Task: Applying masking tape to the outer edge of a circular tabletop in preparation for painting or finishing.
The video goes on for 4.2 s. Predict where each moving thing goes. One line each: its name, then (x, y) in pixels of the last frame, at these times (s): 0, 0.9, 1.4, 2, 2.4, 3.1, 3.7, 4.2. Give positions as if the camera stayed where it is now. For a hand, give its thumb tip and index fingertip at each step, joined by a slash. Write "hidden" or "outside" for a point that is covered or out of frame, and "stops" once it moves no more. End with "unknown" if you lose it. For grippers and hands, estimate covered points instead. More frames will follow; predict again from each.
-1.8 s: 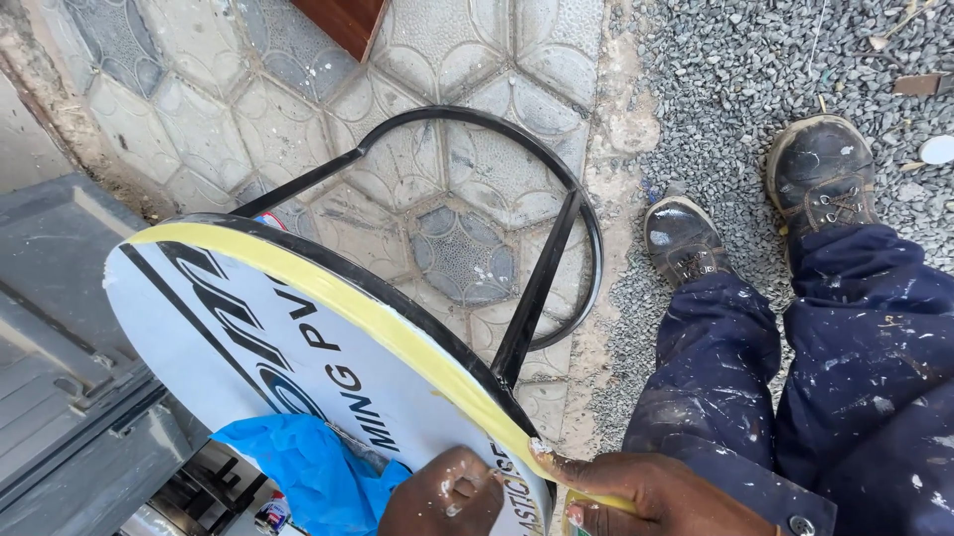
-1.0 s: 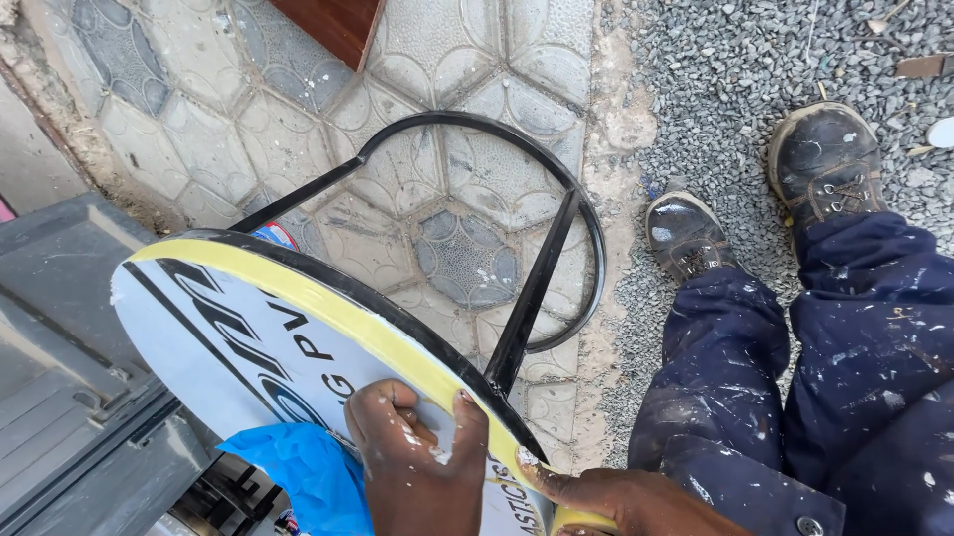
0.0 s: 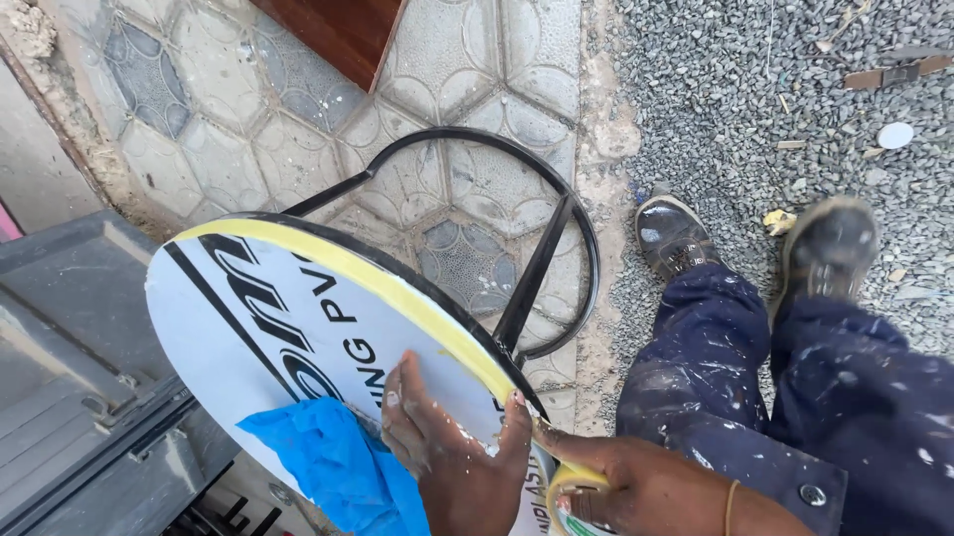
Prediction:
roll of yellow masking tape: (584, 506) outside outside outside outside outside outside outside
left hand: (514, 399)/(408, 359) (544, 406)/(411, 359) (550, 416)/(415, 363) (548, 426)/(472, 377) (548, 424)/(496, 377) (534, 414)/(419, 362) (556, 475)/(474, 405) (557, 474)/(480, 403)
right hand: (559, 496)/(531, 426) outside/(584, 494) outside/(575, 495) outside/(596, 494) outside/(576, 500) outside/(557, 491) outside/(557, 500) outside/(565, 496)

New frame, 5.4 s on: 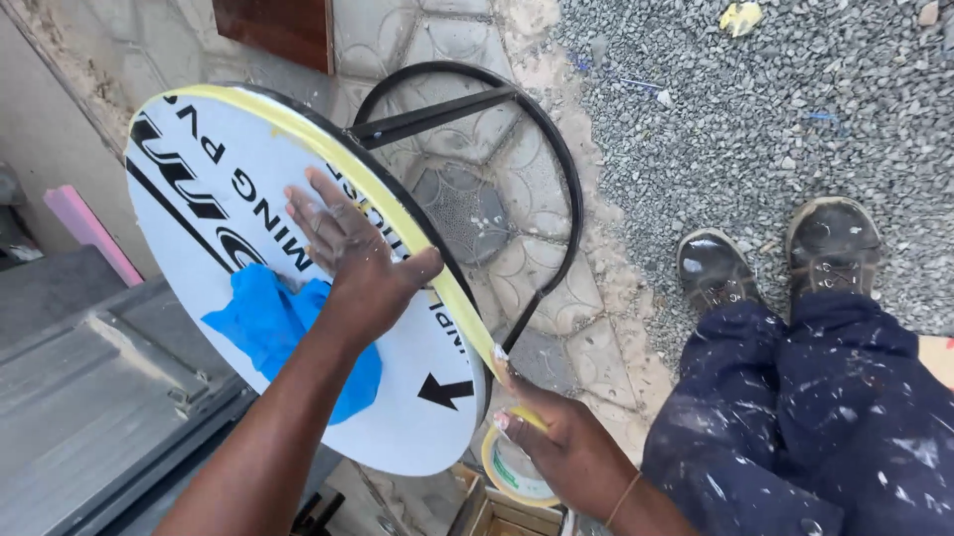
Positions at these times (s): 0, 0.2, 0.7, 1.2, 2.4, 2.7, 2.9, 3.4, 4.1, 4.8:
left hand: (439, 259)/(312, 180) (438, 259)/(313, 180) (439, 257)/(335, 185) (437, 259)/(354, 197) (437, 259)/(328, 183) (434, 261)/(317, 182) (438, 258)/(347, 183) (438, 254)/(325, 183) (481, 343)/(404, 277) (410, 304)/(390, 264)
right hand: (501, 418)/(498, 368) (491, 425)/(489, 369) (492, 422)/(485, 366) (503, 430)/(489, 364) (496, 432)/(480, 372) (498, 433)/(483, 371) (499, 434)/(488, 367) (487, 431)/(481, 369) (489, 438)/(480, 381) (494, 449)/(484, 385)

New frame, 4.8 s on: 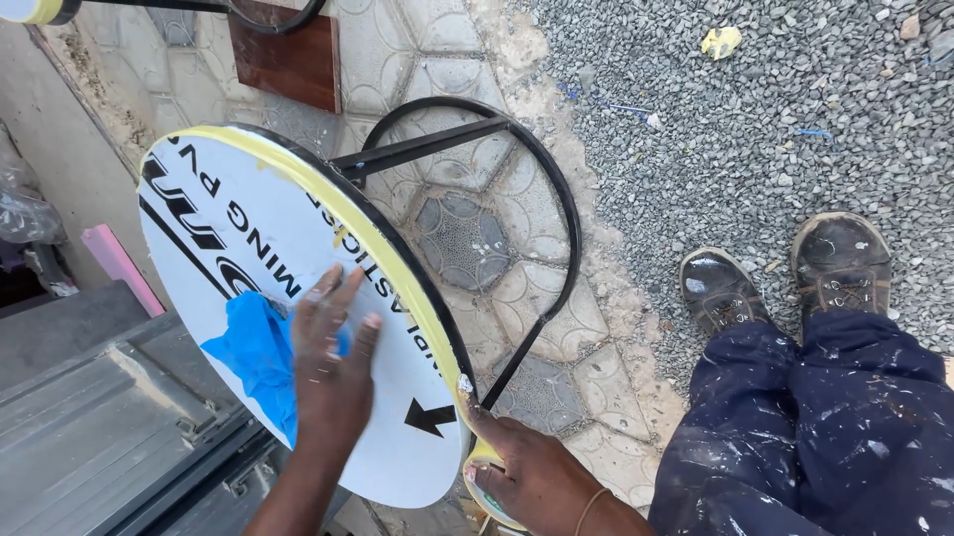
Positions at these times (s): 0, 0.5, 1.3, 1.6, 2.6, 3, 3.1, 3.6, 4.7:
roll of yellow masking tape: (498, 487) (500, 484) (505, 491) (512, 493) (441, 419) (438, 392) (439, 388) (445, 380) (451, 433)
left hand: (381, 318)/(363, 280) (432, 329)/(410, 336) (390, 268)/(381, 201) (375, 278)/(379, 200) (271, 228)/(260, 146) (272, 180)/(189, 80) (271, 175)/(194, 120) (338, 206)/(330, 266) (372, 192)/(353, 269)
right hand: (473, 470)/(466, 403) (472, 468)/(462, 397) (475, 469)/(459, 397) (478, 469)/(460, 396) (408, 405)/(402, 345) (395, 363)/(420, 309) (396, 362)/(421, 305) (415, 354)/(428, 298) (418, 392)/(434, 315)

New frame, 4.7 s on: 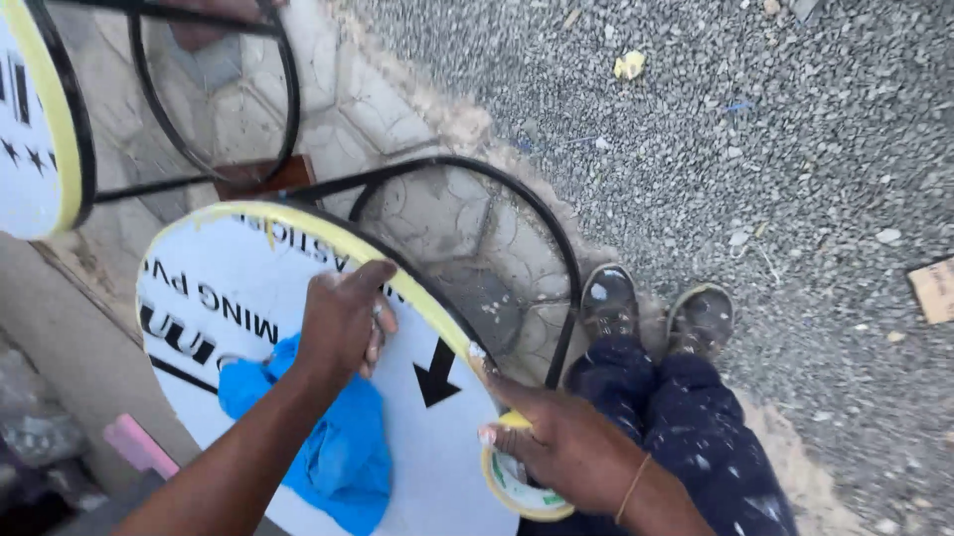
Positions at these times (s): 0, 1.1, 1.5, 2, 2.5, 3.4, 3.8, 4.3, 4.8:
roll of yellow masking tape: (526, 467) (589, 445) (621, 414) (540, 472) (545, 467) (559, 462) (556, 465) (549, 471) (541, 480)
left hand: (390, 267)/(391, 337) (437, 355)/(443, 305) (435, 355)/(445, 292) (432, 361)/(441, 306) (432, 359)/(444, 307) (473, 390)/(480, 336) (476, 389)/(484, 333) (493, 397)/(514, 373) (526, 449)/(522, 389)
right hand: (482, 433)/(473, 362) (559, 412)/(534, 392) (584, 386)/(552, 361) (528, 443)/(504, 417) (525, 453)/(495, 408) (543, 456)/(507, 407) (538, 486)/(498, 406) (531, 480)/(493, 410) (526, 481)/(495, 411)

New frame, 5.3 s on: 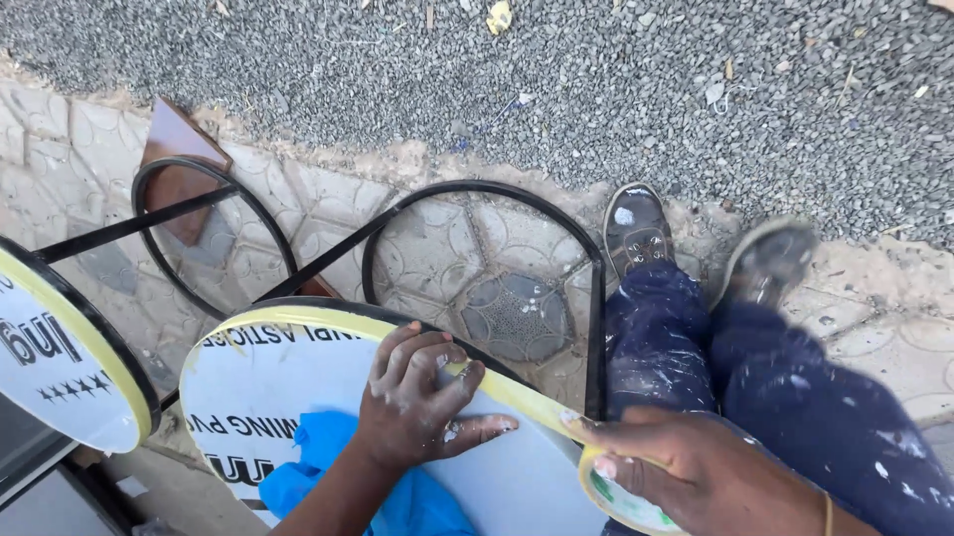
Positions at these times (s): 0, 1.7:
roll of yellow masking tape: (632, 490) (635, 509)
right hand: (607, 466)/(572, 427) (615, 532)/(563, 465)

